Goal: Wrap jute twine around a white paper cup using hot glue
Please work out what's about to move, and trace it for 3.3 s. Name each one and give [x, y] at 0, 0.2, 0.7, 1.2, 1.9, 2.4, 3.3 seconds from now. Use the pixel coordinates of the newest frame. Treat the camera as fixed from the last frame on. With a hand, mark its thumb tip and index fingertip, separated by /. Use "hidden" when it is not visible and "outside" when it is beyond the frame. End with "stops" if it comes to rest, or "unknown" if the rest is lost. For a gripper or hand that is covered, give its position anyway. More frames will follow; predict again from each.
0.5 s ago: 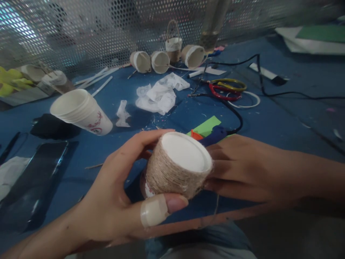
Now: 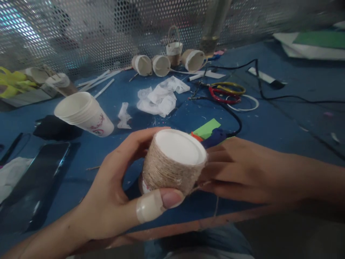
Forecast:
left hand: [182, 194]/[177, 132] [184, 193]/[175, 132] [177, 195]/[173, 132] [177, 197]/[172, 131] [175, 195]/[171, 129] [180, 194]/[178, 133] [173, 195]/[180, 138]

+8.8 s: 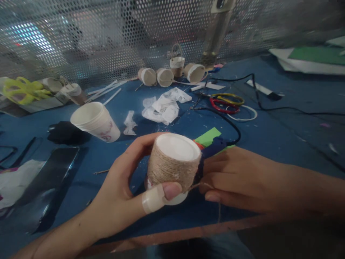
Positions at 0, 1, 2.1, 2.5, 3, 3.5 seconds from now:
twine-wrapped paper cup: [174, 167] [181, 174] [184, 177] [186, 181] [188, 184] [183, 177]
jute twine strand: [201, 185] [207, 195] [212, 201] [222, 213] stops
left hand: [173, 185]/[171, 140] [179, 195]/[183, 149] [186, 204]/[185, 152] [190, 215]/[197, 158] [193, 213]/[196, 156] [183, 202]/[186, 150]
right hand: [199, 194]/[201, 193] [202, 195]/[202, 198] [207, 204]/[205, 202] [208, 208]/[206, 203] [205, 199]/[210, 202] [211, 200]/[209, 202]

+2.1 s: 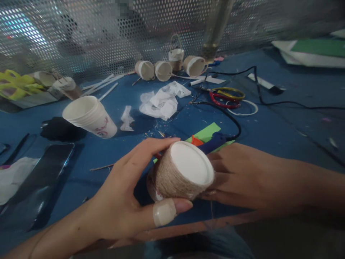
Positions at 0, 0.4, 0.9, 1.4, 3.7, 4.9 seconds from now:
twine-wrapped paper cup: [182, 173] [184, 178] [186, 180] [181, 172] [178, 169] [186, 180]
jute twine strand: [210, 197] [221, 208] [221, 211] [221, 209] hidden [226, 214]
left hand: [184, 200]/[183, 147] [188, 211]/[196, 153] [191, 209]/[195, 151] [181, 198]/[184, 145] [175, 196]/[178, 141] [184, 207]/[192, 155]

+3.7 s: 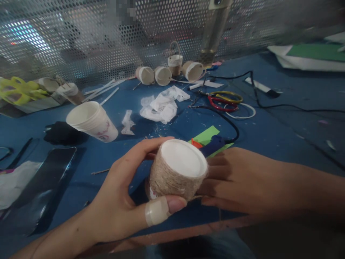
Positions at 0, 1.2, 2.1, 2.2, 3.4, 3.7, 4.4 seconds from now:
twine-wrapped paper cup: [177, 172] [185, 183] [187, 185] [187, 185] [176, 172] [172, 170] [175, 175]
jute twine strand: hidden [226, 217] [227, 220] [227, 220] [205, 196] [200, 189] [202, 181]
left hand: [175, 199]/[177, 145] [184, 210]/[191, 159] [185, 218]/[189, 159] [185, 219]/[190, 158] [175, 192]/[175, 145] [177, 181]/[174, 146] [169, 161]/[174, 144]

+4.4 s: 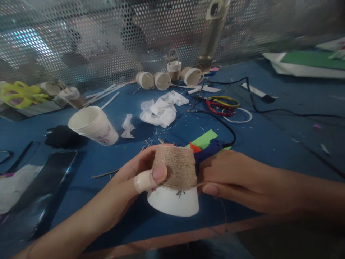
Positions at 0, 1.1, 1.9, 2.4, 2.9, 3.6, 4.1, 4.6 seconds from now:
twine-wrapped paper cup: [174, 179] [177, 183] [176, 183] [166, 167] [159, 158] [160, 161] [162, 161] [164, 166]
jute twine strand: [201, 185] [200, 190] [198, 192] [194, 182] [193, 174] [194, 172] [194, 171] [196, 174]
left hand: [168, 165]/[173, 148] [163, 169]/[176, 152] [182, 179]/[177, 151] [170, 160]/[169, 143] [158, 149]/[161, 136] [166, 152]/[159, 135] [169, 154]/[161, 137] [166, 161]/[160, 137]
right hand: [204, 188]/[201, 198] [193, 194]/[194, 198] [193, 196]/[195, 199] [200, 194]/[209, 201] [200, 187]/[209, 195] [198, 186]/[211, 195] [199, 188]/[209, 194] [197, 191]/[206, 194]

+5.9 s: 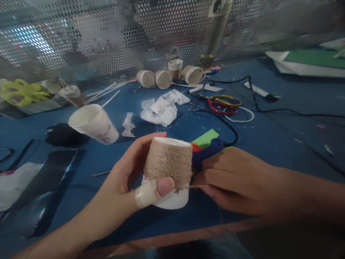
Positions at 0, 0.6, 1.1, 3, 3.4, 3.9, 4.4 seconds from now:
twine-wrapped paper cup: [168, 171] [160, 161] [159, 161] [177, 182] [182, 188] stops
jute twine strand: [194, 186] [196, 179] [197, 179] [211, 214] stops
left hand: [181, 175]/[167, 138] [156, 155]/[157, 130] [161, 157]/[157, 130] [191, 203]/[178, 149] [187, 213]/[187, 156] [185, 215]/[189, 156] [188, 216]/[188, 156]
right hand: [201, 183]/[197, 190] [199, 192]/[204, 196] [200, 197]/[200, 196] [194, 195]/[198, 193] [199, 195]/[201, 199] [197, 196]/[201, 196] [197, 195]/[204, 197]

